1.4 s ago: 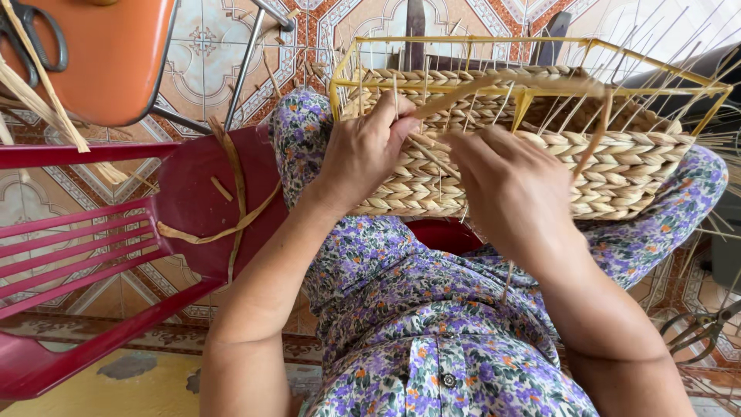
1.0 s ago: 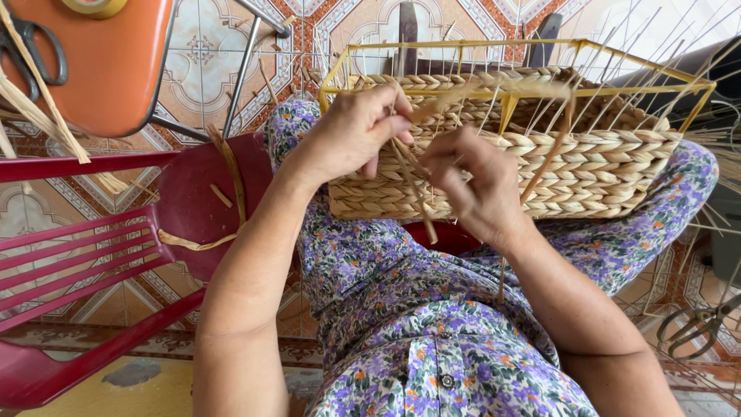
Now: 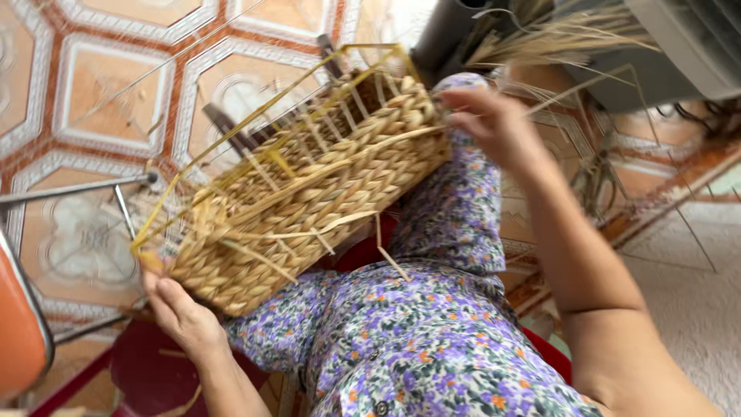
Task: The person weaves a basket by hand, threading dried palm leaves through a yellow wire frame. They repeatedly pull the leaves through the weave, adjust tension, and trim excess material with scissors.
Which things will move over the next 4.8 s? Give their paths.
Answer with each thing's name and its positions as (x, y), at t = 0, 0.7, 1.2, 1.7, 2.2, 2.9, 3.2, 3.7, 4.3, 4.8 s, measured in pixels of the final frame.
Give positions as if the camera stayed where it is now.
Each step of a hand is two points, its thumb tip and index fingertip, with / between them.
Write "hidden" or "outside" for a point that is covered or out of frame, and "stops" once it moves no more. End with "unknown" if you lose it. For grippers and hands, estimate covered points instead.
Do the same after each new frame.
woven basket with yellow wire frame: (295, 185) (260, 158) (255, 165) (254, 167) (261, 152) (288, 153) (280, 139) (248, 80) (236, 75) (229, 69)
large metal scissors: (602, 162) (602, 162) (611, 167) (601, 176) (584, 160) (423, 67) (420, 56) (359, 28) hidden hidden
dark wooden stool: (284, 127) (284, 127) (284, 127) (284, 127) (284, 127) (346, 204) (330, 202) (292, 153) (274, 165) (365, 91)
left hand: (156, 276)/(145, 257) (102, 222)/(111, 197) (93, 228)/(98, 206) (132, 208)/(115, 192) (150, 259)/(119, 245) (325, 198)/(344, 202) (315, 176)/(339, 180) (304, 128)/(301, 123) (285, 161)/(275, 154) (145, 277)/(130, 268)
right hand: (449, 120)/(445, 95) (383, 119)/(408, 67) (593, 163)/(633, 129) (579, 183)/(631, 158) (560, 155)/(594, 132) (390, 78)/(407, 33) (365, 49)/outside (302, 4)/outside (362, 25)/(361, 26) (380, 65)/(367, 30)

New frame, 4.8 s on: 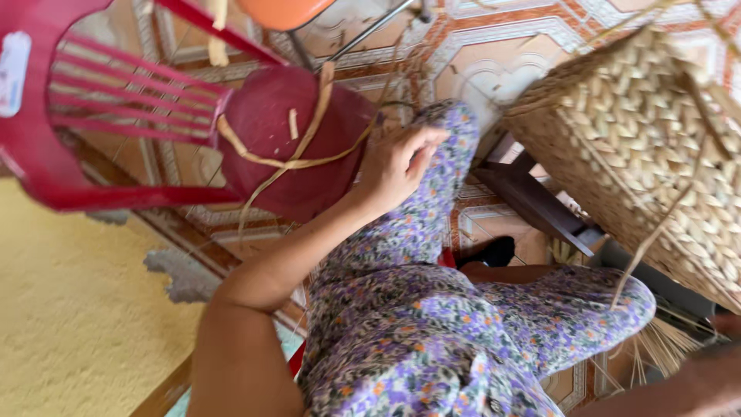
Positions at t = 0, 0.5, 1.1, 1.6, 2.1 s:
large metal scissors: hidden (649, 162) outside outside hidden
left hand: (441, 139)/(451, 127) (514, 109)/(548, 60) (581, 72)/(607, 22) outside unknown
right hand: (720, 311)/outside (626, 199)/(669, 156) (738, 65)/outside outside unknown

